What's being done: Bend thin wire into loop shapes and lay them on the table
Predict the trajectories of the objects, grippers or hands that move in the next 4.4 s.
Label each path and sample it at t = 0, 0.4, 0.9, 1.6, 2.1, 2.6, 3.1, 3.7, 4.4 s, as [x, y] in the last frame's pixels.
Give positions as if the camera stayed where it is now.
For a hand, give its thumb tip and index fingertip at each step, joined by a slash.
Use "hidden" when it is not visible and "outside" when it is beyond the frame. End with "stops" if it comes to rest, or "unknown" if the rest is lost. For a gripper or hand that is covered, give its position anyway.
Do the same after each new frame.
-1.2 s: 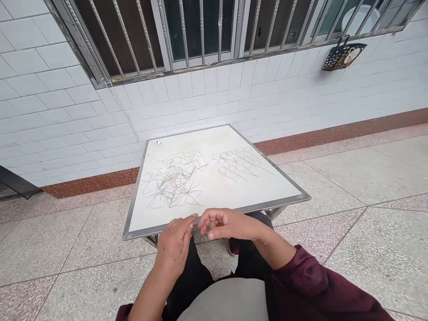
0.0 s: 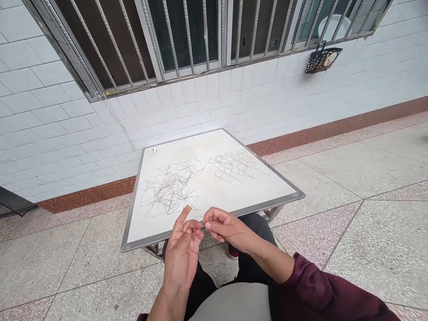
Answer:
thin wire piece: [203, 225] [202, 224] [199, 222] [193, 222] [193, 231] [196, 233] [195, 232] [196, 242] [200, 245]
left hand: [192, 226]/[188, 208] [192, 225]/[186, 206] [197, 230]/[185, 208] [188, 228]/[182, 212] [184, 228]/[174, 211] [191, 234]/[174, 215] [191, 236]/[188, 215] [194, 248]/[195, 221] [183, 251]/[190, 226]
right hand: [206, 225]/[206, 224] [205, 234]/[206, 233] [204, 230]/[205, 232] [217, 209]/[211, 203] [199, 238]/[195, 235] [198, 237]/[196, 242] [200, 235]/[201, 239] [204, 244]/[202, 251] [223, 238]/[222, 248]

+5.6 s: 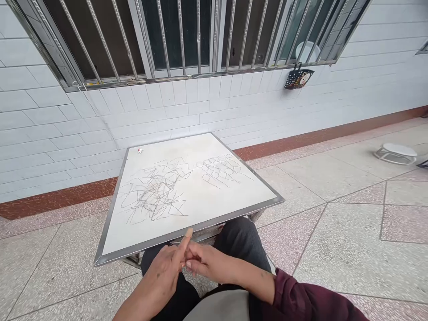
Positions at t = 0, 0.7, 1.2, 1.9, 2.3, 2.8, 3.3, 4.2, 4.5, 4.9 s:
thin wire piece: [185, 259] [192, 256] [187, 243] [191, 245] [198, 242] [208, 207] [204, 190] [189, 211] [190, 215] [186, 226]
right hand: [189, 266]/[183, 262] [188, 253]/[188, 256] [192, 246]/[194, 250] [195, 249]/[196, 252] [201, 246]/[199, 248] [213, 215]/[210, 214] [207, 195]/[205, 196] [193, 213]/[189, 213] [194, 216]/[190, 218] [191, 227]/[189, 228]

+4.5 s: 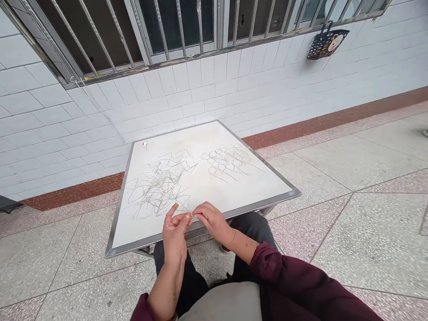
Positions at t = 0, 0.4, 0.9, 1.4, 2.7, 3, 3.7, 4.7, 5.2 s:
thin wire piece: [191, 215] [187, 224] [185, 230] [196, 210] [212, 171] [212, 172] [205, 173] stops
left hand: [189, 214]/[177, 205] [182, 218]/[167, 207] [177, 222]/[165, 211] [192, 202]/[183, 196] unknown
right hand: [196, 214]/[193, 215] [195, 224]/[192, 225] [198, 240]/[198, 244] [209, 217]/[209, 219] [216, 178]/[215, 179] [213, 178]/[215, 178] [183, 216]/[181, 215] [186, 196]/[181, 196] [183, 204]/[179, 200]

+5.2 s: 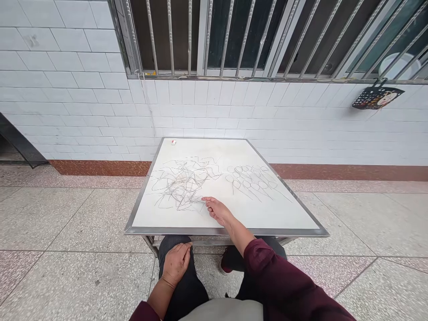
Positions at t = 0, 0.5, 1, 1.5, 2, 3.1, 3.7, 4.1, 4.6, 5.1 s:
thin wire piece: hidden hidden [195, 207] [195, 207] [196, 206] [196, 206] [195, 205] [198, 203] [217, 218] [211, 226]
left hand: [188, 249]/[194, 244] [188, 249]/[194, 244] [185, 228]/[183, 216] [185, 212]/[182, 197] [188, 210]/[182, 196] [188, 205]/[184, 192] [186, 202]/[184, 193] [189, 199]/[186, 191] [195, 214]/[193, 201] [196, 223]/[195, 208]
right hand: [207, 204]/[202, 199] [206, 204]/[203, 199] [205, 207]/[202, 203] [204, 208]/[200, 203] [206, 206]/[202, 202] [206, 209]/[201, 206] [206, 208]/[202, 208] [210, 210]/[204, 206] [223, 212]/[216, 221] [219, 230]/[214, 223]

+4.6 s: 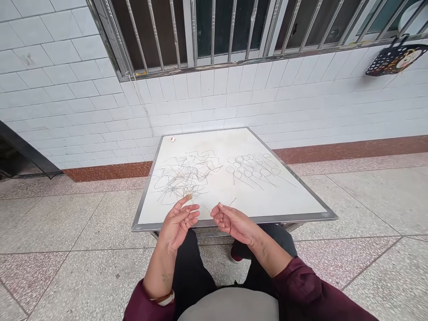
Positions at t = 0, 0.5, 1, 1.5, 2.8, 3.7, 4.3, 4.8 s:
thin wire piece: [213, 211] [207, 219] [214, 229] [215, 229] [199, 237] [201, 239] [199, 241] [203, 244]
left hand: [191, 209]/[190, 197] [191, 218]/[190, 203] [208, 251]/[224, 239] [190, 231]/[187, 211] [198, 245]/[178, 214] [196, 244]/[197, 227] [194, 244]/[192, 223] [197, 244]/[197, 220]
right hand: [217, 205]/[212, 214] [214, 223]/[210, 216] [213, 220]/[204, 218] [215, 223]/[211, 221] [204, 243]/[205, 243] [203, 253]/[199, 248] [201, 251]/[199, 239] [209, 241]/[209, 237]

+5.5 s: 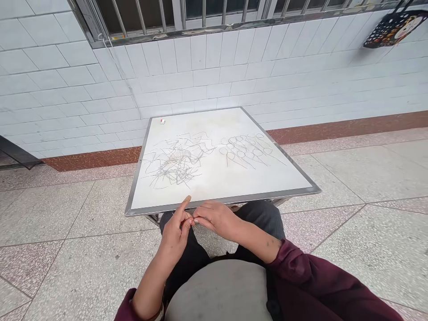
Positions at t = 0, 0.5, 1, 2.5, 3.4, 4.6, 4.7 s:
thin wire piece: [193, 219] [194, 222] [194, 225] [201, 236] [205, 240] [207, 228] [207, 227]
left hand: [191, 219]/[190, 198] [192, 221]/[193, 202] [195, 226]/[194, 205] [196, 239]/[199, 214] [196, 242]/[195, 211] [204, 231]/[208, 204] [203, 230]/[208, 203]
right hand: [196, 220]/[196, 223] [199, 224]/[199, 226] [199, 225]/[199, 227] [206, 236]/[206, 238] [218, 239]/[214, 237] [207, 228]/[209, 229] [208, 228]/[210, 228]

